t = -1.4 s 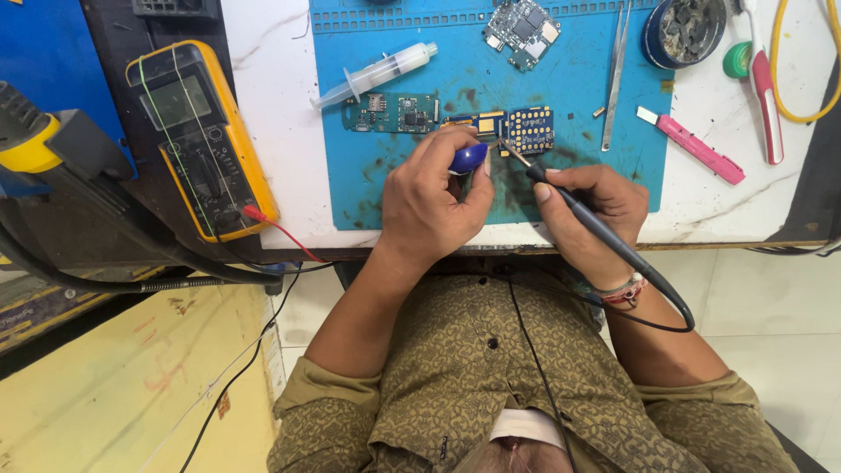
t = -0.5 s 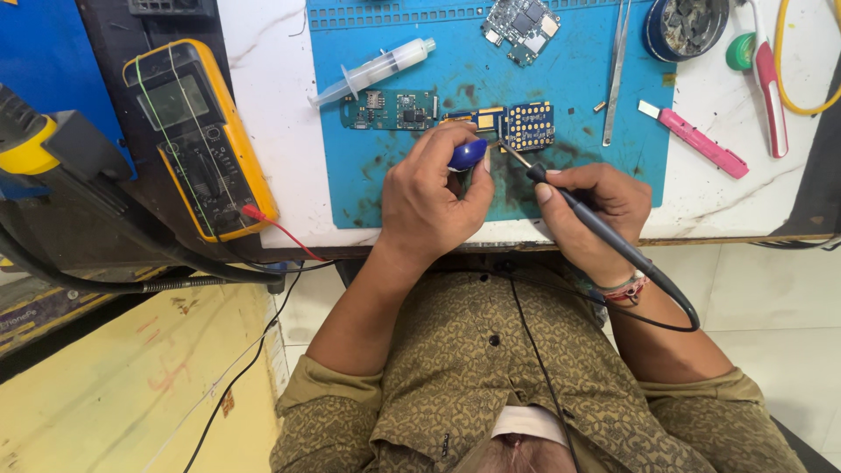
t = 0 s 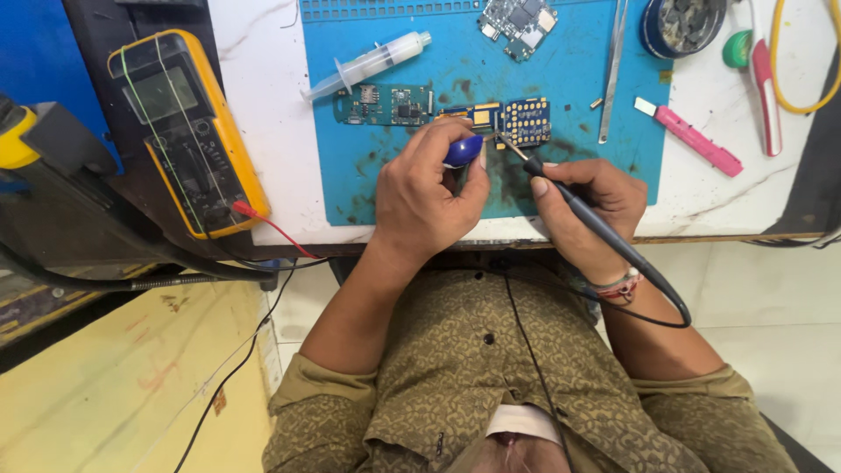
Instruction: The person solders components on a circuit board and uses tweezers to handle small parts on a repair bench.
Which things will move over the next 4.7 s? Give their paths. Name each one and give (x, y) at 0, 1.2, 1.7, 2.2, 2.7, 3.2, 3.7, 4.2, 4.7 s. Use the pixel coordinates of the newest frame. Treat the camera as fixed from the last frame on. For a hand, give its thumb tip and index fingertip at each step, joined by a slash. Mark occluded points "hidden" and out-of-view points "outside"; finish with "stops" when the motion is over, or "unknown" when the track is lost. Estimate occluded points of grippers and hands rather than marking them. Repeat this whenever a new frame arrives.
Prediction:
purple desoldering wick spool: (463, 150) (464, 153) (463, 150) (406, 22) (375, 31) stops
blue keypad circuit board: (501, 121) (501, 121) (501, 121) (501, 121) (491, 138) (485, 125) stops
left hand: (479, 161)/(468, 137) (480, 161)/(468, 138) (479, 159)/(467, 138) (412, 48)/(394, 8) (460, 169)/(452, 120) (464, 173)/(455, 123) stops
right hand: (542, 180)/(550, 175) (538, 171)/(548, 155) (546, 169)/(554, 153) (562, 171)/(575, 153) (556, 179)/(570, 161) (550, 173)/(562, 155) (529, 180)/(541, 168) stops

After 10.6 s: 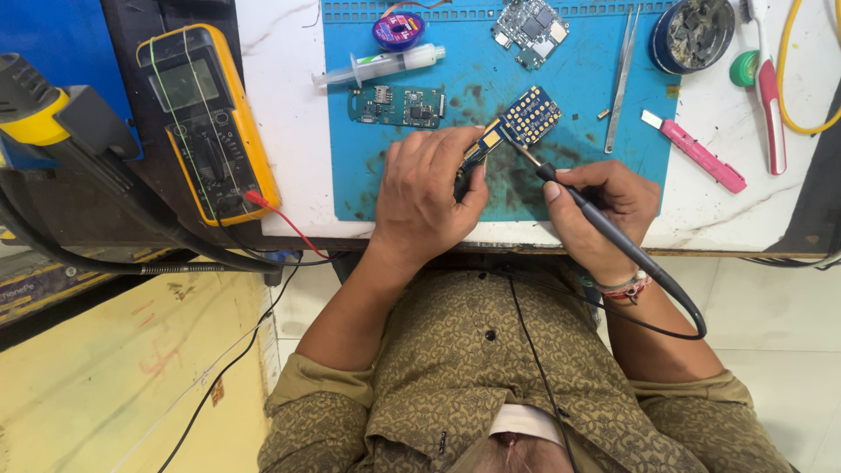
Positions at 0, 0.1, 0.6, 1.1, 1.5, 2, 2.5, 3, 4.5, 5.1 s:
soldering iron: (603, 222) (603, 223) (606, 222) (609, 222) (610, 223) (620, 215) (655, 209) (663, 214) (590, 244) (602, 240)
blue keypad circuit board: (502, 130) (502, 131) (503, 130) (503, 128) (503, 128) (503, 127) (513, 142) (523, 141) (500, 154) (486, 144)
left hand: (479, 170)/(479, 133) (479, 170)/(479, 132) (480, 170)/(480, 132) (480, 169)/(480, 131) (480, 168)/(480, 131) (480, 166)/(474, 131) (481, 164)/(524, 114) (504, 170)/(548, 94) (500, 175)/(498, 154) (463, 163)/(494, 151)
right hand: (553, 183)/(563, 178) (554, 183)/(564, 179) (557, 184)/(566, 180) (560, 182)/(570, 179) (562, 182)/(572, 181) (584, 173)/(595, 164) (639, 172)/(653, 159) (649, 173)/(662, 160) (553, 202)/(569, 193) (558, 196)/(575, 191)

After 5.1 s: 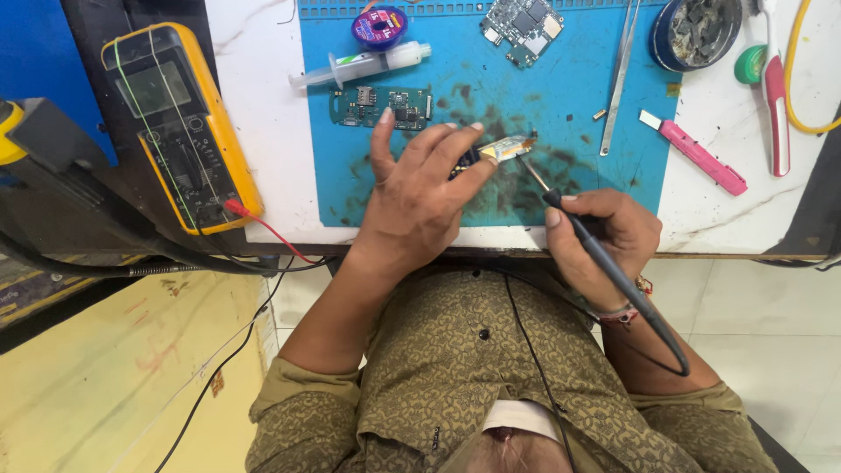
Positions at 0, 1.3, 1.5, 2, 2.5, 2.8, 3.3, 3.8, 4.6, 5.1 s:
soldering iron: (599, 255) (584, 234) (584, 234) (586, 235) stops
left hand: (457, 175)/(489, 162) (479, 187)/(485, 155) stops
right hand: (555, 208)/(572, 204) (533, 194)/(546, 188) (533, 195)/(545, 188) (534, 193)/(547, 188) (536, 191)/(548, 188) (536, 192)/(548, 188) (538, 191)/(551, 188) (539, 190)/(553, 188) stops

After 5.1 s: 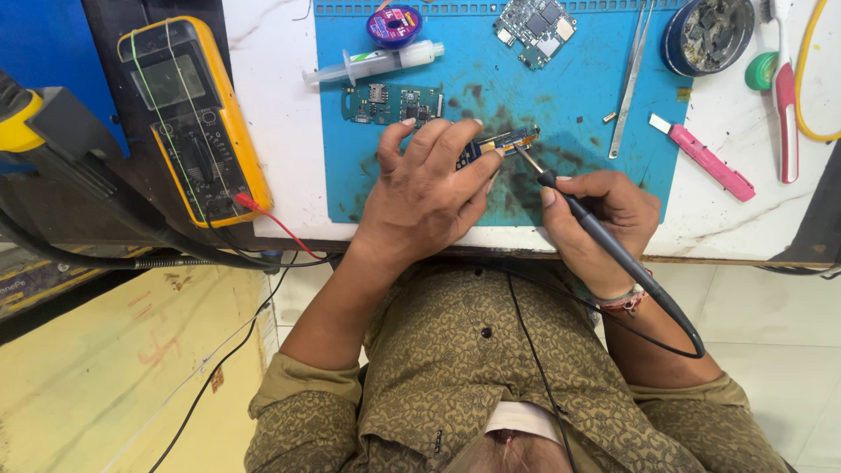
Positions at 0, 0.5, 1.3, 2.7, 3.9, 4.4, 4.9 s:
soldering iron: (599, 234) (601, 233) (602, 233) (644, 251) (590, 147) stops
blue keypad circuit board: (480, 150) (480, 149) (479, 149) (486, 163) (493, 164) (491, 162) (497, 156)
metal tweezers: (631, 81) (631, 81) (631, 81) (631, 81) hidden hidden (586, 148)
round tin of small parts: (708, 35) (708, 35) (708, 35) (708, 35) (708, 35) (722, 36) (525, 184)
left hand: (487, 187)/(494, 156) (487, 186)/(494, 156) (486, 187)/(493, 156) (484, 185)/(485, 136) (490, 185)/(489, 138) (490, 185)/(488, 137) (512, 208)/(500, 153)
right hand: (549, 188)/(566, 186) (552, 188)/(567, 187) (555, 187)/(571, 185) (595, 190)/(614, 184) outside/(835, 68) (693, 83)/(755, 30) (518, 218)/(562, 166)

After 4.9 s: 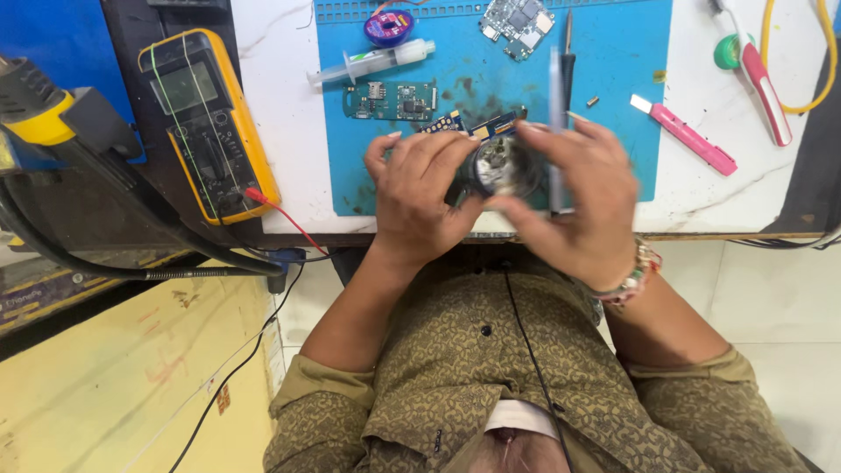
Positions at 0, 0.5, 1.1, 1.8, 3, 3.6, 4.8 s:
metal tweezers: (556, 125) (673, 168) (631, 176) (580, 200) (565, 198) (562, 205) (608, 182)
round tin of small parts: (505, 167) (519, 158) (503, 157) (500, 162) (505, 179) (503, 175) (480, 115)
left hand: (493, 188)/(477, 133) (516, 208)/(490, 127) (503, 192)/(486, 125) (520, 192)/(472, 143) (531, 200)/(473, 159) (527, 193)/(467, 159) (507, 146)/(447, 81)
right hand: (496, 191)/(531, 136) (679, 159)/(660, 139) (601, 161)/(609, 143) (550, 179)/(556, 170) (538, 183)/(541, 175) (539, 190)/(541, 183) (591, 182)/(602, 175)

